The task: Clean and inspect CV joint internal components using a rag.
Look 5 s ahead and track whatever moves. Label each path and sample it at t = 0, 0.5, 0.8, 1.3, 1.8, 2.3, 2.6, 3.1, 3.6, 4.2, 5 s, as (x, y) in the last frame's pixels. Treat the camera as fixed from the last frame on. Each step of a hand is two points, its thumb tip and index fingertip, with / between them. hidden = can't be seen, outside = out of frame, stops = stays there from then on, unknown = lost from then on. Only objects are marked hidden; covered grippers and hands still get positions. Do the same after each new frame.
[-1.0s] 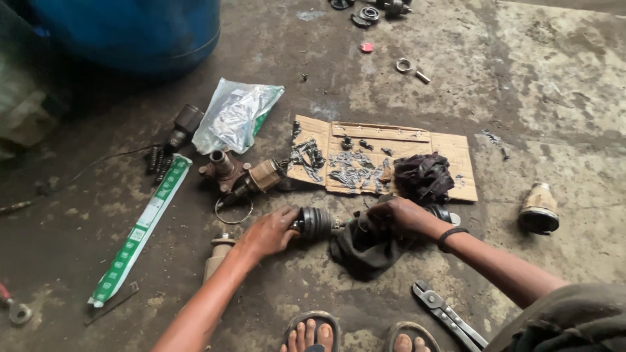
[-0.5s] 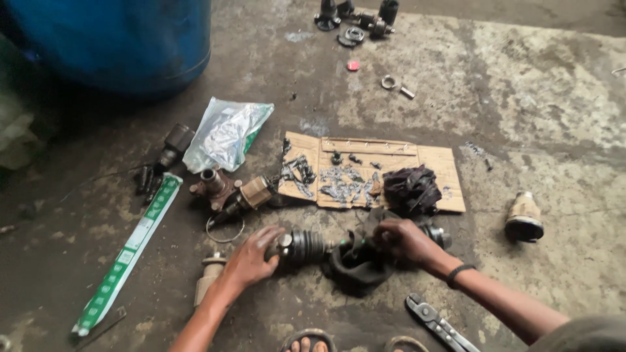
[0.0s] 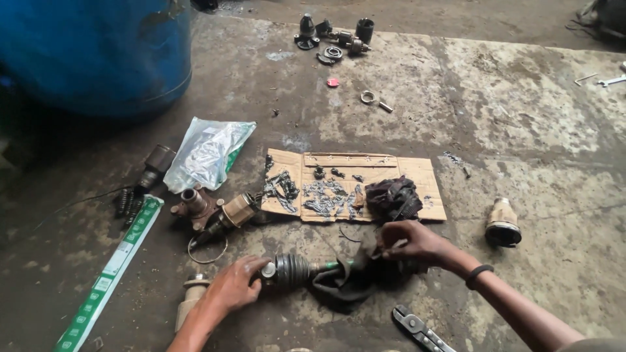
CV axle shaft with black rubber boots: (337, 267) (349, 258) stops
dark olive cloth: (352, 277) (366, 278) stops
small greasy CV joint inner race: (319, 173) (319, 173) (319, 173) hidden hidden hidden hidden hidden hidden (386, 199) (396, 193)
left hand: (257, 282)/(266, 258) (271, 218)/(283, 213) (309, 178)/(310, 170) (324, 175)/(315, 169) (330, 177)/(316, 165) (328, 180)/(319, 175) (332, 179)/(318, 176) (395, 201)/(379, 195) (392, 203)/(397, 192) (387, 199)/(384, 198) (402, 196)/(404, 190)
right hand: (385, 257)/(383, 246) (408, 210)/(416, 213) (391, 213)/(405, 221) (414, 188)/(415, 191) (436, 185)/(433, 187) (434, 187)/(431, 189) (432, 186)/(431, 189) (416, 209)/(415, 209) (403, 206)/(398, 206) (405, 202)/(402, 207) (412, 198)/(407, 192)

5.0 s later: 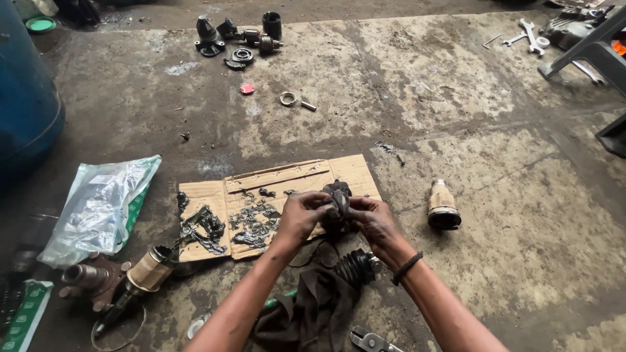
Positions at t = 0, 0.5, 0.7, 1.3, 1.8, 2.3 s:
left hand: (333, 209)/(335, 201) (316, 225)/(321, 205) (316, 220)/(318, 203) (323, 216)/(322, 193) (316, 200)/(324, 199) (308, 202)/(318, 182)
right hand: (345, 209)/(340, 201) (353, 198)/(349, 192) (348, 207)/(345, 197) (339, 208)/(333, 202) (333, 211)/(326, 207) (338, 206)/(334, 209)

